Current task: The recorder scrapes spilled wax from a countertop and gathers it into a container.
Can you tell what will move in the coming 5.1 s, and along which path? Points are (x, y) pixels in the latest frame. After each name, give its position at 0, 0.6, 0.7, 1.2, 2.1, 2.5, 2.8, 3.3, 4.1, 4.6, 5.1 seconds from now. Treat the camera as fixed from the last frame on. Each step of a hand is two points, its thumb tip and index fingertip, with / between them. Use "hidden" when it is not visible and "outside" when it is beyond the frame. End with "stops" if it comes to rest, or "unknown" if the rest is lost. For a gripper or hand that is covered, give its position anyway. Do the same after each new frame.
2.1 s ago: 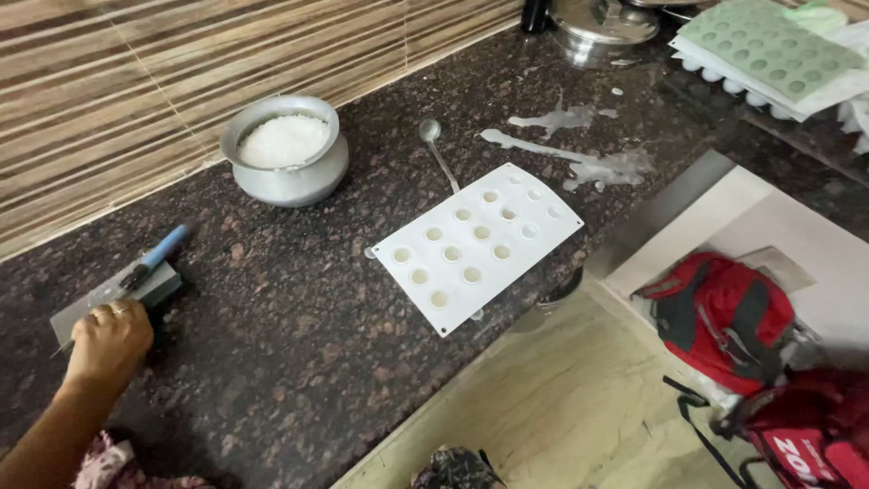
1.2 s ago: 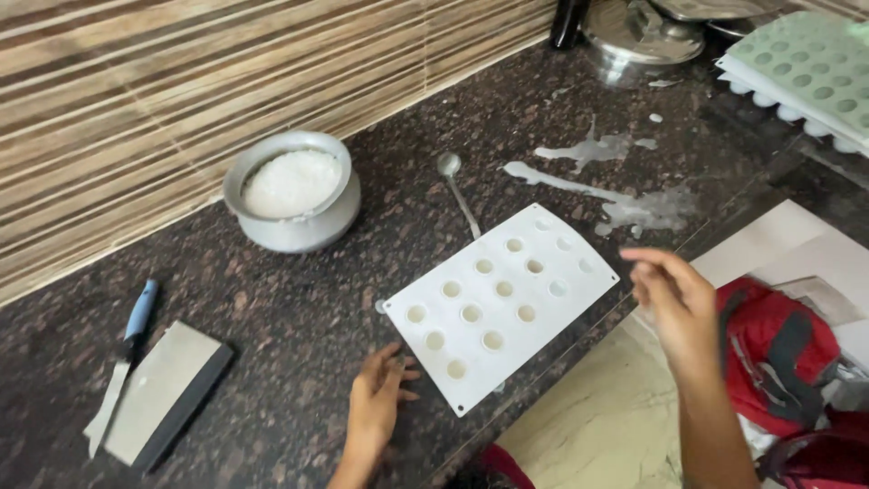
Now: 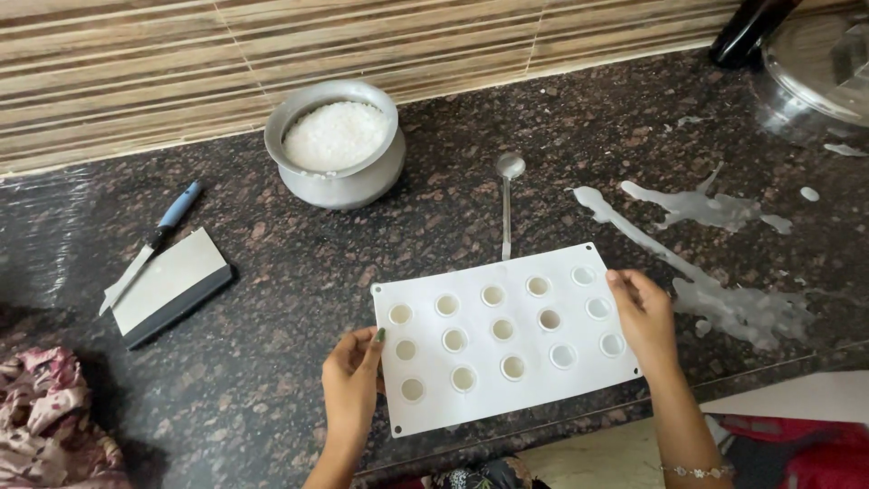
white silicone mold: (502, 337) (499, 338) (500, 337) (493, 337) (297, 394) (251, 407) (248, 403) (263, 404) (276, 399) (285, 393) (274, 399)
blue-handled knife: (153, 240) (153, 240) (153, 240) (153, 240) (153, 240) (153, 240) (153, 240) (153, 240) (128, 241) (388, 273) (410, 325)
left hand: (377, 337)/(384, 336) (374, 332)/(380, 336) (373, 332)/(379, 335) (362, 335)/(369, 335) (150, 414)/(157, 411) (107, 423)/(114, 418) (108, 416)/(115, 413) (105, 421)/(113, 420) (117, 431)/(134, 424) (103, 422)/(138, 423) (102, 433)/(127, 427)
right hand: (610, 275)/(606, 282) (609, 274)/(605, 279) (612, 272)/(607, 277) (616, 269)/(610, 272) (414, 299)/(412, 305) (357, 319)/(360, 324) (351, 325)/(360, 329) (202, 297)/(207, 286) (142, 240)/(113, 237) (396, 298)/(376, 260) (435, 351)/(412, 323)

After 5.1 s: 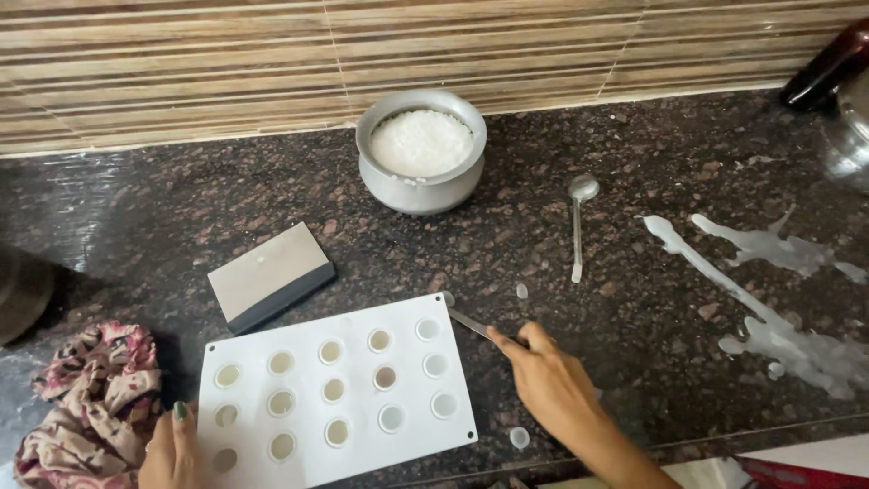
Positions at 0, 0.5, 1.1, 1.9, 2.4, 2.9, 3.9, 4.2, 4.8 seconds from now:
blue-handled knife: (492, 333) (485, 335) (481, 309) (596, 433) (590, 381) (567, 320) (613, 379) (586, 367) (759, 378)
small white wax disc: (447, 299) (447, 299) (456, 273) (485, 286) (485, 286) (485, 286) (485, 286) (485, 286) hidden
small white wax disc: (519, 437) (519, 437) (519, 437) (519, 437) (536, 361) (545, 340) (545, 340) (539, 318) (619, 291)
small oval wax piece: (521, 291) (521, 291) (521, 291) (521, 291) (521, 291) (535, 291) (560, 314) (560, 314) hidden
left hand: (180, 413)/(197, 409) (220, 411)/(180, 405) (231, 429)/(199, 413) (376, 448)/(362, 410) (423, 475)/(411, 434) (525, 455)/(516, 415) (515, 468)/(514, 428) (538, 349)/(510, 313) (645, 307)/(592, 282)
right hand: (519, 361)/(493, 331) (516, 365)/(486, 331) (512, 347)/(490, 310) (610, 453)/(584, 434) (613, 394)/(590, 375) (586, 332)/(578, 321) (624, 406)/(615, 387) (602, 394)/(593, 379) (784, 394)/(769, 375)

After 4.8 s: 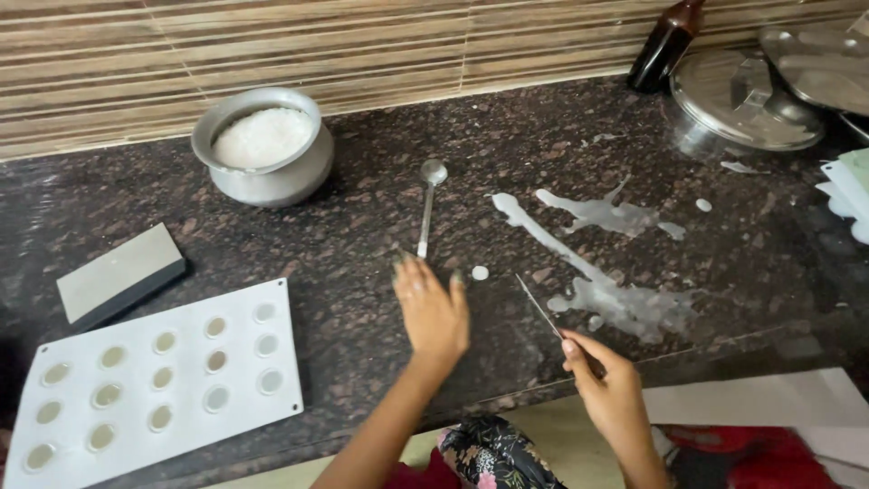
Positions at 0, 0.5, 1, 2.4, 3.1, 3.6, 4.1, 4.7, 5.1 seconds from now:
metal bench scraper with dark handle: (122, 276) (122, 276) (122, 276) (138, 266) (389, 315) (635, 364) (687, 353) (681, 333) (696, 333)
blue-handled knife: (559, 336) (593, 326) (601, 289) (350, 202) stops
left hand: (454, 278)/(411, 259) (456, 270)/(418, 254) (535, 280)/(520, 259) (116, 290)/(102, 264) unknown
right hand: (562, 346)/(561, 331) (615, 335)/(605, 322) (617, 309)/(607, 287) (360, 268)/(367, 237) (513, 316)/(504, 295) (731, 370)/(689, 381) (758, 328)/(739, 337) (747, 312)/(733, 319) (756, 308)/(750, 325)

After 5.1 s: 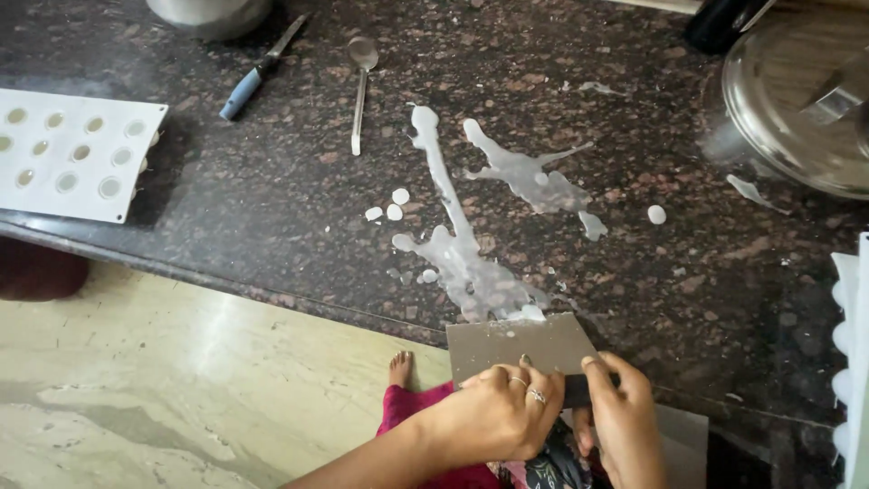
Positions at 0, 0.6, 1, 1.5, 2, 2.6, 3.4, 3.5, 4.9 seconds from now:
metal bench scraper with dark handle: (521, 356) (522, 363) (513, 343) (481, 311) (439, 260) (407, 213) (399, 166) (396, 159) (408, 160)
large white wax sheet with long tail: (464, 265) (464, 265) (464, 265) (468, 259) (449, 240) (451, 224) (468, 235) (472, 237) (467, 303)
left hand: (532, 401)/(546, 362) (537, 405)/(550, 365) (537, 380)/(549, 338) (498, 344)/(507, 308) (461, 297)/(466, 263) (440, 267)/(430, 226) (419, 219)/(418, 172) (415, 210)/(414, 168) (380, 209)/(409, 197)
right hand: (582, 360)/(567, 375) (588, 352)/(574, 364) (582, 318)/(573, 320) (548, 291)/(539, 300) (513, 246)/(501, 258) (476, 200)/(465, 220) (474, 173)/(473, 186) (470, 167)/(470, 182) (473, 176)/(460, 187)

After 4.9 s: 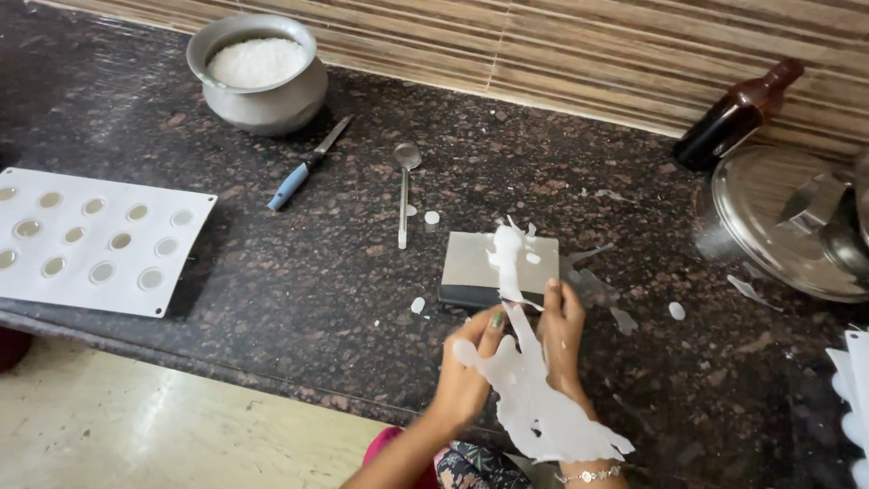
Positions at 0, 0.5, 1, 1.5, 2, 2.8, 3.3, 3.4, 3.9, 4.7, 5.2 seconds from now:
metal bench scraper with dark handle: (500, 269) (518, 291) (536, 284) (536, 284) (536, 284) (536, 284) (536, 284) (536, 284) (510, 269) (547, 296) (820, 368)
large white wax sheet with long tail: (536, 401) (509, 442) (494, 435) (467, 348) (432, 373) (422, 352) (411, 348) (404, 351) (411, 360) (429, 355) (438, 318)
left hand: (496, 322)/(512, 307) (420, 353)/(468, 339) (418, 360)/(464, 355) (436, 317)/(457, 305) (410, 352)/(400, 318) (372, 312)/(404, 294) (375, 309)/(387, 289) (365, 314)/(376, 295) (376, 316)/(393, 299) (433, 313)/(412, 299) (438, 311)/(407, 256)
right hand: (551, 282)/(534, 289) (556, 315)/(545, 316) (490, 343)/(506, 286) (518, 362)/(481, 340) (427, 230)/(421, 207) (447, 231)/(447, 226) (424, 272)/(411, 264) (432, 284)/(424, 272) (520, 317)/(508, 305) (537, 347)/(544, 319) (848, 365)/(863, 380)

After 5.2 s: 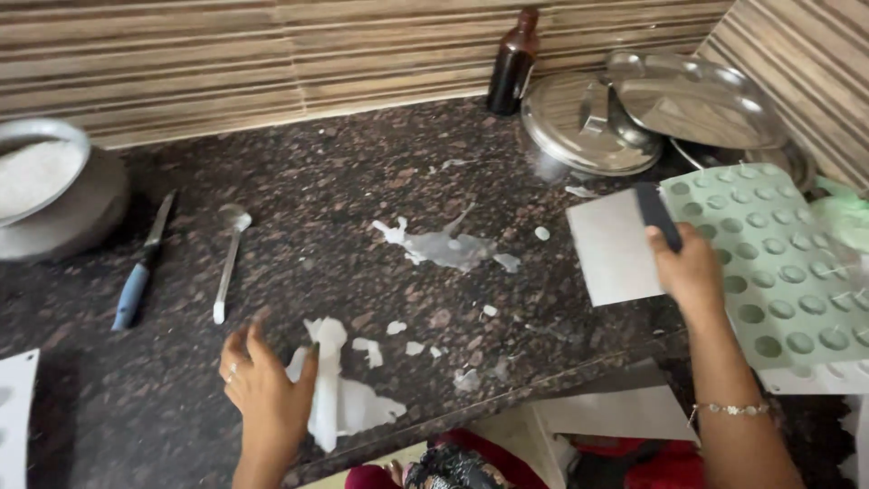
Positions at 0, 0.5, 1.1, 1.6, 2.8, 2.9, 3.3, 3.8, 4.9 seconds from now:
metal bench scraper with dark handle: (622, 244) (662, 205) (612, 198) (626, 185) (521, 85) (511, 85) (486, 84) (494, 72) (372, 32)
round white wax drop: (542, 234) (542, 234) (544, 236) (545, 238) (499, 258) stops
left hand: (316, 354)/(257, 319) (451, 283)/(421, 243) (542, 208)/(551, 173) (490, 186)/(492, 158) (427, 186)/(416, 160) (419, 183)/(406, 156) (432, 144)/(406, 107) (444, 134)/(429, 94) (278, 139)/(278, 134)
right hand: (643, 230)/(658, 235) (665, 208)/(687, 217) (592, 211)/(608, 216) (599, 210)/(610, 210) (500, 96)/(493, 81) (487, 101)/(479, 84) (455, 122)/(450, 89) (457, 133)/(448, 103) (364, 157)/(342, 133)

